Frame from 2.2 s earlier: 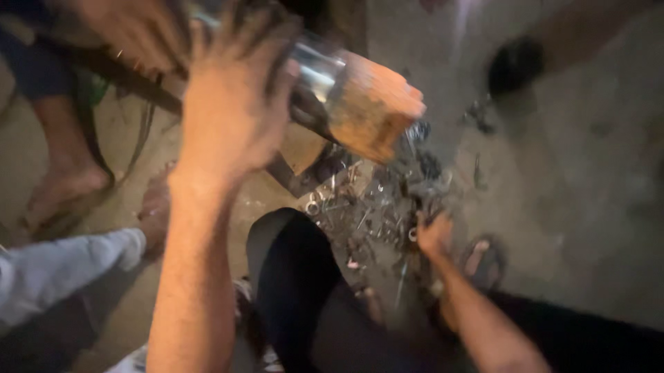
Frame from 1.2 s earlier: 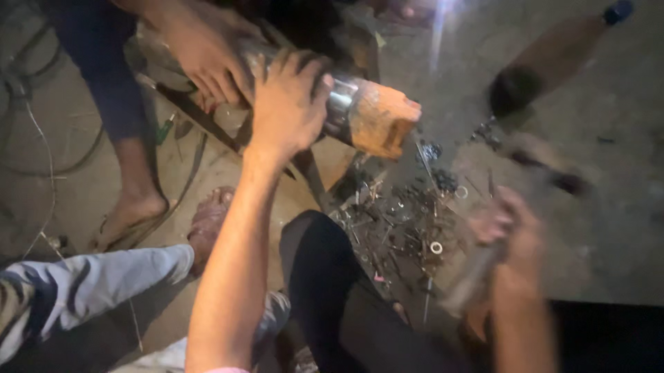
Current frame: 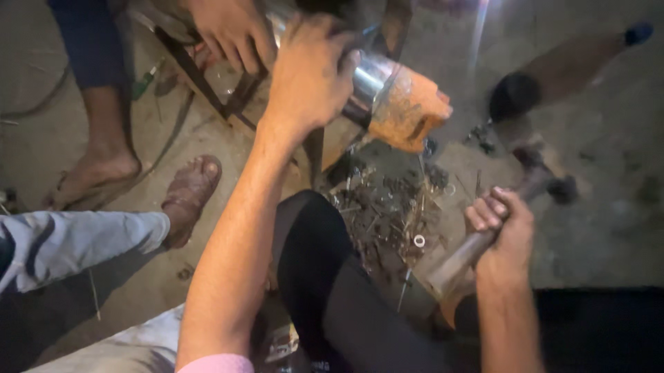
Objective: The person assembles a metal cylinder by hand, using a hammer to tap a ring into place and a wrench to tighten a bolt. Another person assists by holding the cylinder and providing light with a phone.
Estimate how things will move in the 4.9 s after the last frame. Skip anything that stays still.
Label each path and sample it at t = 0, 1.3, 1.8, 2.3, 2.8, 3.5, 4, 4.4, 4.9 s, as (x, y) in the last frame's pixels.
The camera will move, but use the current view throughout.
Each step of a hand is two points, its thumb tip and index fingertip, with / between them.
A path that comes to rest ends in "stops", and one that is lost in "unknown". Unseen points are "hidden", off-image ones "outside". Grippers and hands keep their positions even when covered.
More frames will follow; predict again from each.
hammer: (510, 207) (540, 167) (427, 222) (415, 233) stops
shiny steel cylinder: (306, 54) (296, 40) (303, 49) (297, 27) (295, 22) (288, 21) (292, 25) (285, 20) (282, 13)
rusty orange end housing: (409, 110) (405, 108) (406, 107) (407, 105) (409, 101) (405, 97) (401, 98) (398, 97) (391, 99)
left hand: (354, 56)/(355, 39) (350, 54)/(353, 40) (351, 53)/(355, 38) (358, 48)/(355, 31) (358, 40)/(356, 26) (342, 28)/(336, 20) stops
right hand: (494, 190)/(503, 197) (508, 188)/(514, 177) (409, 209)/(427, 208) (438, 80)/(409, 84) (448, 97)/(459, 59) (438, 59)/(416, 80) (440, 121)/(456, 72) (419, 99)/(410, 77) (421, 71)/(392, 85)

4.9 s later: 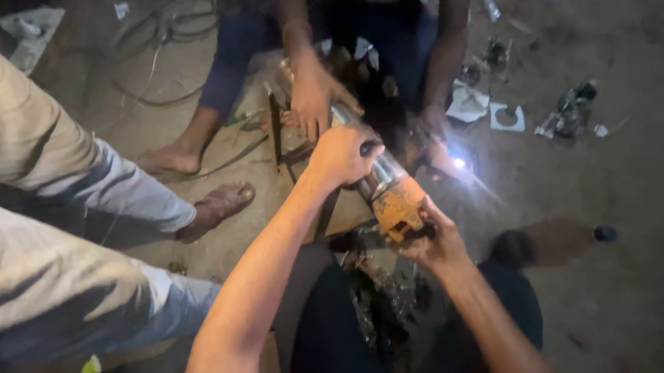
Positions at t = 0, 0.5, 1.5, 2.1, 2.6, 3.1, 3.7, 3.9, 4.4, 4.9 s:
rusty orange end housing: (400, 208) (408, 212) (414, 209) (414, 203) (414, 204) (401, 210) (403, 207) (406, 209) (409, 208) (406, 204)
right hand: (427, 197)/(407, 200) (441, 210)/(433, 209) (438, 198)/(423, 193) (445, 192)/(413, 200) (436, 210)/(445, 192) (395, 235)/(424, 194) (397, 232)/(423, 192) (400, 246)/(426, 196) (439, 195)/(416, 200) (441, 200)/(411, 210)

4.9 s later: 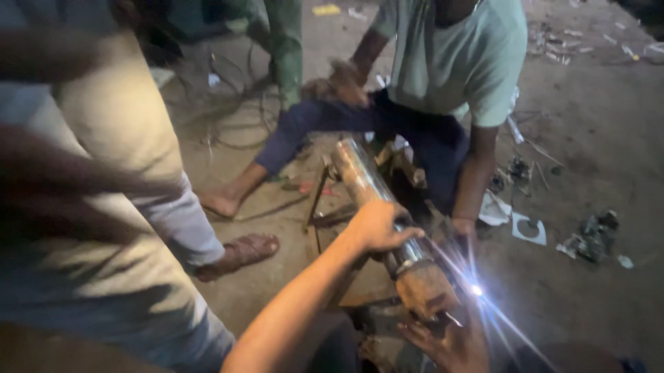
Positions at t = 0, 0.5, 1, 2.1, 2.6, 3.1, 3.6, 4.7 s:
shiny steel cylinder: (378, 205) (377, 206) (377, 208) (384, 219) (391, 222) (395, 227) (386, 219) (377, 213)
rusty orange end housing: (427, 291) (425, 292) (425, 298) (433, 299) (435, 298) (440, 300) (439, 296) (435, 301)
right hand: (464, 294)/(431, 299) (413, 322)/(447, 287) (433, 302)/(448, 293) (410, 325)/(458, 293) (458, 292)/(448, 288) (493, 302)/(464, 291) (447, 281)/(436, 271) (450, 266)/(412, 276)

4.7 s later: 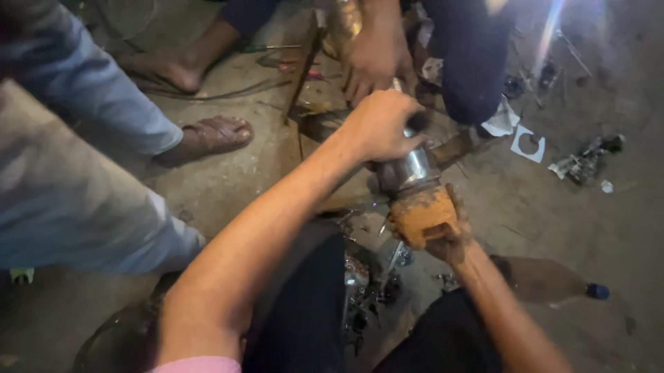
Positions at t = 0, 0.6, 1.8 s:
right hand: (453, 182)/(405, 186) (465, 191)/(407, 195) (427, 205)/(405, 204)

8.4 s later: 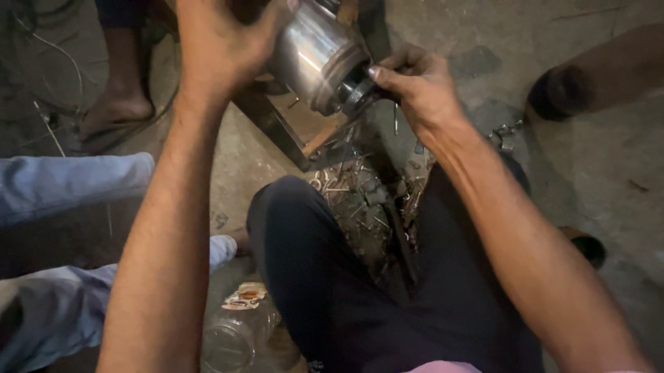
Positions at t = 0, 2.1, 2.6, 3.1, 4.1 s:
shiny steel cylinder: (296, 36) hidden hidden (304, 43) (313, 38)
dark metal ring: (380, 83) hidden (498, 176) hidden hidden
right hand: (371, 70)/(377, 63) (375, 102)/(373, 96) (472, 172)/(482, 162) (480, 191)/(492, 191) (349, 87)/(357, 70)

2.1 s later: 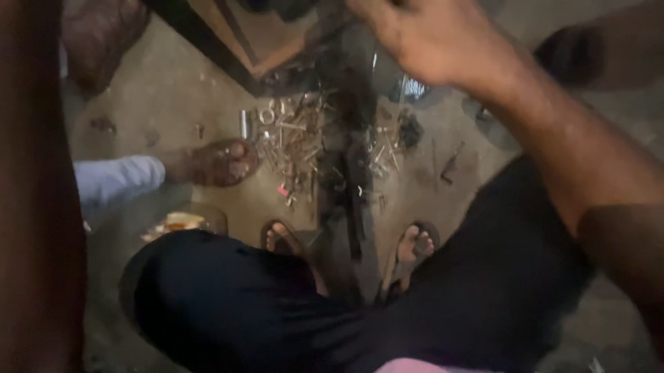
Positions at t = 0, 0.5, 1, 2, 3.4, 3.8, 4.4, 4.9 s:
dark metal ring: hidden hidden outside outside outside (478, 145) hidden hidden
small metal wrench: hidden hidden hidden hidden hidden hidden (450, 162) outside
right hand: (336, 9)/(338, 0) (443, 133)/(456, 124) (446, 155)/(457, 157) outside outside (462, 133)/(472, 127) (438, 150)/(450, 150) (413, 24)/(410, 11)

